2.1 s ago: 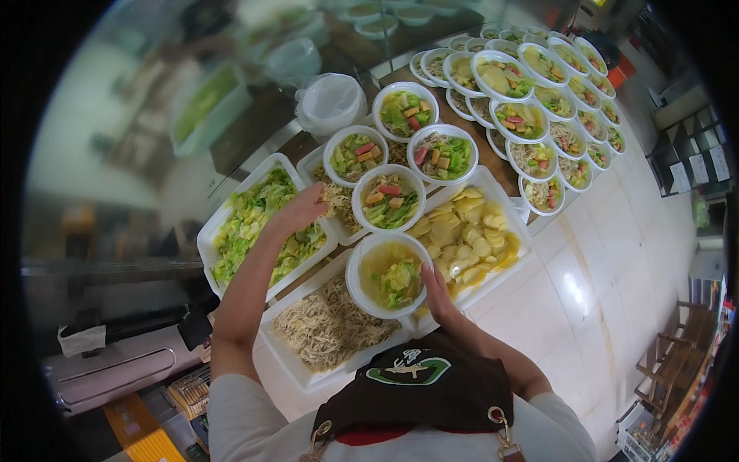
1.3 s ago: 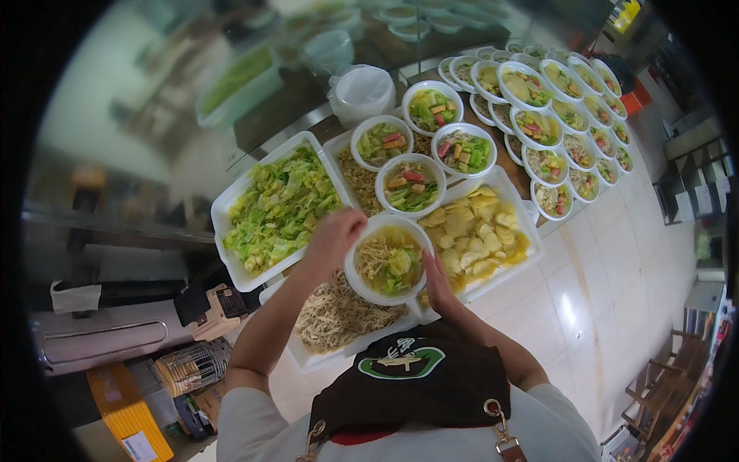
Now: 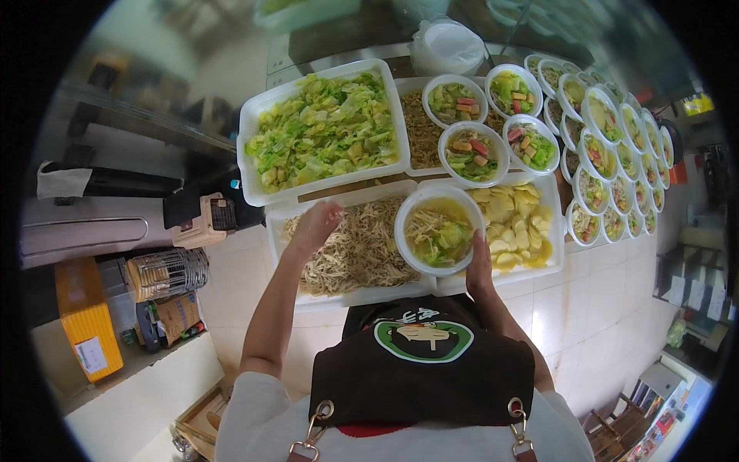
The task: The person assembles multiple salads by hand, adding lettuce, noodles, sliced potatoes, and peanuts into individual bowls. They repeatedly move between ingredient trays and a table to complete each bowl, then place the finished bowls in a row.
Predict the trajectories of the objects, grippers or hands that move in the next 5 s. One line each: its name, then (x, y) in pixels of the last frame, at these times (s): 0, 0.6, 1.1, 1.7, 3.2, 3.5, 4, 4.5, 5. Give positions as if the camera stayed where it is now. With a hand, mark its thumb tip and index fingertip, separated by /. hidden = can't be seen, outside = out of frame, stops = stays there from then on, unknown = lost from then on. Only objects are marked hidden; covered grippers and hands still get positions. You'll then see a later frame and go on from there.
white plastic bowl: (440, 230) (457, 236) (471, 241) (455, 238) (419, 233) (445, 228) (424, 233) (320, 277) (261, 321)
handful of bean sprouts: (426, 223) (443, 229) (457, 234) (442, 230) hidden hidden hidden hidden hidden
handful of pale noodle-like strands: hidden hidden (387, 241) (379, 245) (443, 227) (445, 221) (425, 226) (314, 268) (252, 313)
left hand: (345, 222)/(343, 208) (324, 243)/(327, 232) (379, 248)/(380, 237) (360, 253)/(360, 237) (391, 229)/(400, 210) (326, 224)/(323, 208) (326, 268)/(325, 251) (317, 311)/(320, 296) (215, 346)/(213, 340)

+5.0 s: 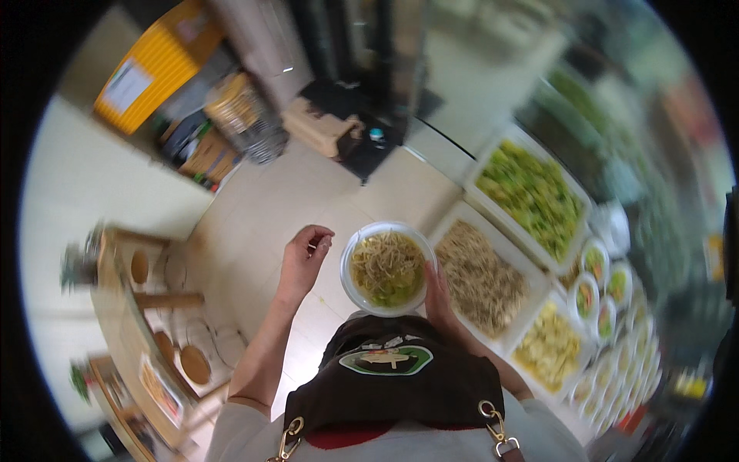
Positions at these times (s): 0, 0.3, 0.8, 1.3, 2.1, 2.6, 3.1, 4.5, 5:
white plastic bowl: (388, 269) (336, 292) (239, 342) (202, 322) (160, 330) (149, 325) (147, 355) (147, 345) (192, 395)
handful of pale noodle-like strands: (387, 255) (319, 287) (211, 349) (186, 329) (146, 339) (138, 338) (136, 364) (138, 355) (189, 407)
handful of sausage and tofu pieces: hidden hidden hidden hidden hidden (170, 381) (173, 388) (163, 391) (178, 404)
left hand: (334, 245)/(337, 237) (301, 290)/(286, 274) (218, 365)/(210, 359) (170, 395)/(169, 394) (165, 389)/(164, 391) (163, 384)/(163, 386) (166, 388)/(167, 391) (154, 390)/(155, 395) (167, 396)/(167, 406)
right hand: (431, 265)/(422, 256) (351, 270)/(341, 271) (220, 323)/(224, 326) (180, 307)/(186, 311) (135, 320)/(143, 324) (126, 320)/(134, 323) (124, 348)/(130, 351) (124, 341)/(131, 346) (169, 399)/(180, 400)

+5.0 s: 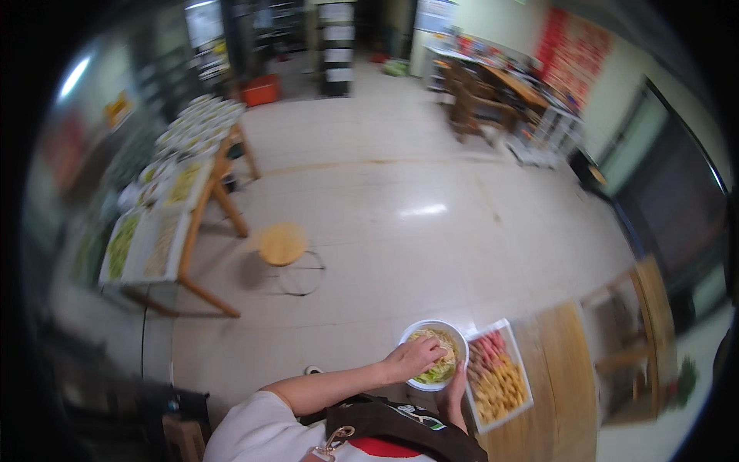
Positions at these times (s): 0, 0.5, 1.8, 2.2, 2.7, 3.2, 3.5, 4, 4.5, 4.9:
white plastic bowl: (433, 356) (301, 290) (190, 177) (195, 177) (185, 172) stops
white plastic bowl: hidden hidden hidden hidden (125, 184) (129, 199) (124, 192) (141, 169) (168, 170) (172, 179)
handful of sausage and tofu pieces: (439, 350) (289, 278) (192, 177) (196, 179) (184, 177) stops
left hand: (430, 365)/(442, 353) (279, 285)/(280, 275) (220, 368)/(222, 372) (216, 337)/(219, 340) (232, 295)/(238, 297) (246, 280)/(255, 281) (250, 280)/(260, 283) (147, 230)/(146, 232) (152, 233)/(148, 233) (162, 236)/(160, 239)
right hand: (460, 363)/(451, 356) (326, 281)/(317, 285) (201, 173)/(205, 175) (201, 168)/(205, 172) (151, 173)/(151, 174) (129, 214)/(131, 214) (122, 197)/(124, 199) (148, 160)/(152, 163) (181, 173)/(184, 171) (187, 184)/(186, 181)

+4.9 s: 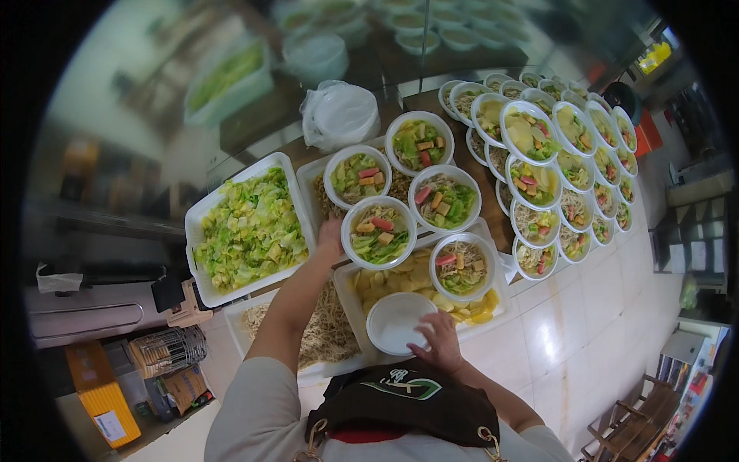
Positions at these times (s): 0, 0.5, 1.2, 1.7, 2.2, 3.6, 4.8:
white plastic bowl: (402, 323) (397, 328) (364, 310) (377, 323) (481, 348) (466, 326) (447, 324)
handful of bean sprouts: hidden (341, 209) (321, 256) (384, 328) (477, 350) hidden hidden
handful of potato slices: hidden hidden hidden hidden (413, 283) (466, 323) (446, 321)
left hand: (344, 230)/(341, 222) (336, 219)/(336, 210) (319, 264)/(326, 242) (374, 324)/(376, 318) (422, 295)/(424, 267) (396, 324)/(397, 313) (378, 307)/(387, 295)
right hand: (412, 342)/(422, 329) (424, 331)/(420, 318) (396, 313)/(394, 294) (409, 331)/(413, 309) (496, 368)/(501, 354) (484, 346)/(489, 331) (469, 340)/(475, 322)

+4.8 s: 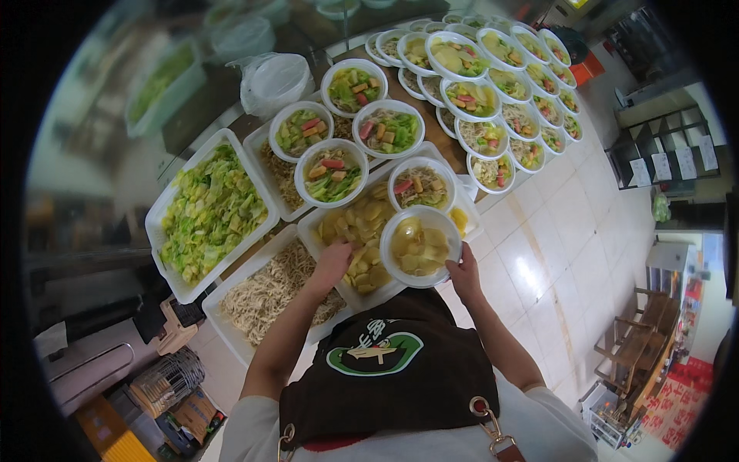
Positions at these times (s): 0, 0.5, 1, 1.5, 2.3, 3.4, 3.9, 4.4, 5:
white plastic bowl: (420, 246) (397, 254) (382, 265) (316, 258) (316, 260) (297, 261) (316, 253) (339, 261) (344, 258)
handful of potato slices: (419, 248) (397, 254) (381, 263) (316, 258) hidden hidden hidden hidden hidden
handful of chopped lettuce: hidden hidden (234, 177) (211, 209) (320, 258) (297, 252) (305, 248) (339, 260) (344, 257)
left hand: (349, 256)/(354, 241) (347, 239)/(348, 226) (252, 186)/(238, 165) (216, 217)/(213, 205) (247, 192)/(243, 182) (300, 280)/(300, 267) (325, 282)/(325, 266) (246, 302)/(238, 291) (269, 316)/(265, 307)
right hand: (448, 261)/(449, 243) (427, 264)/(427, 241) (413, 271)/(410, 247) (349, 259)/(342, 239) (347, 261)/(343, 240) (327, 262)/(320, 243) (347, 261)/(341, 242) (369, 265)/(362, 247) (373, 261)/(365, 243)

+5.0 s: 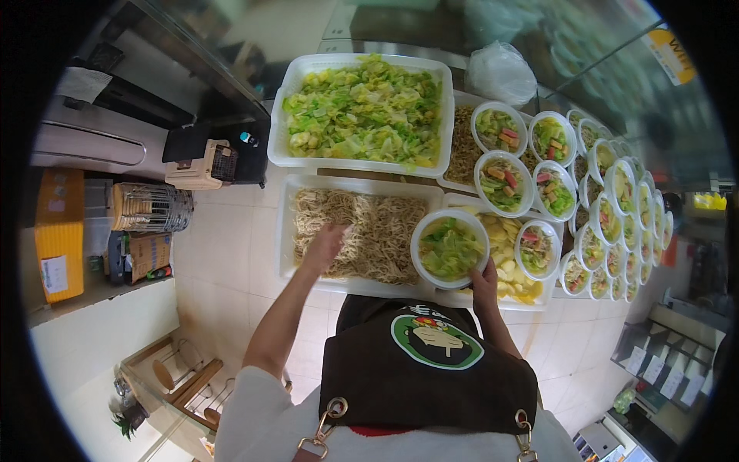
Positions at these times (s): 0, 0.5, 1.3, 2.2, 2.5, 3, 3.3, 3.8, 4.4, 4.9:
white plastic bowl: (449, 248) (424, 241) (384, 234) (394, 230) (355, 244) (234, 328) (223, 349) (200, 370) (182, 398) (183, 413)
handful of chopped lettuce: (450, 247) (426, 241) (399, 232) (407, 228) (371, 237) (235, 316) (216, 340) (193, 363) (175, 393) (177, 409)
handful of pale noodle-like strands: (344, 234) (310, 226) (376, 233) (381, 232) (343, 249) (220, 339) (214, 365) (204, 375) (186, 402) (187, 416)
left hand: (341, 238)/(341, 227) (303, 235)/(310, 218) (361, 247)/(367, 232) (319, 243)/(316, 226) (296, 263)/(305, 251) (243, 361)/(234, 352) (213, 370)/(208, 366) (193, 406)/(189, 406) outside outside
right hand: (471, 270)/(475, 252) (450, 262)/(451, 241) (413, 256)/(415, 234) (429, 247)/(428, 223) (397, 253)/(389, 227) (254, 316)/(237, 304) (230, 336)/(217, 330) (195, 355)/(189, 356) (174, 389)/(171, 388) (177, 409)/(173, 404)

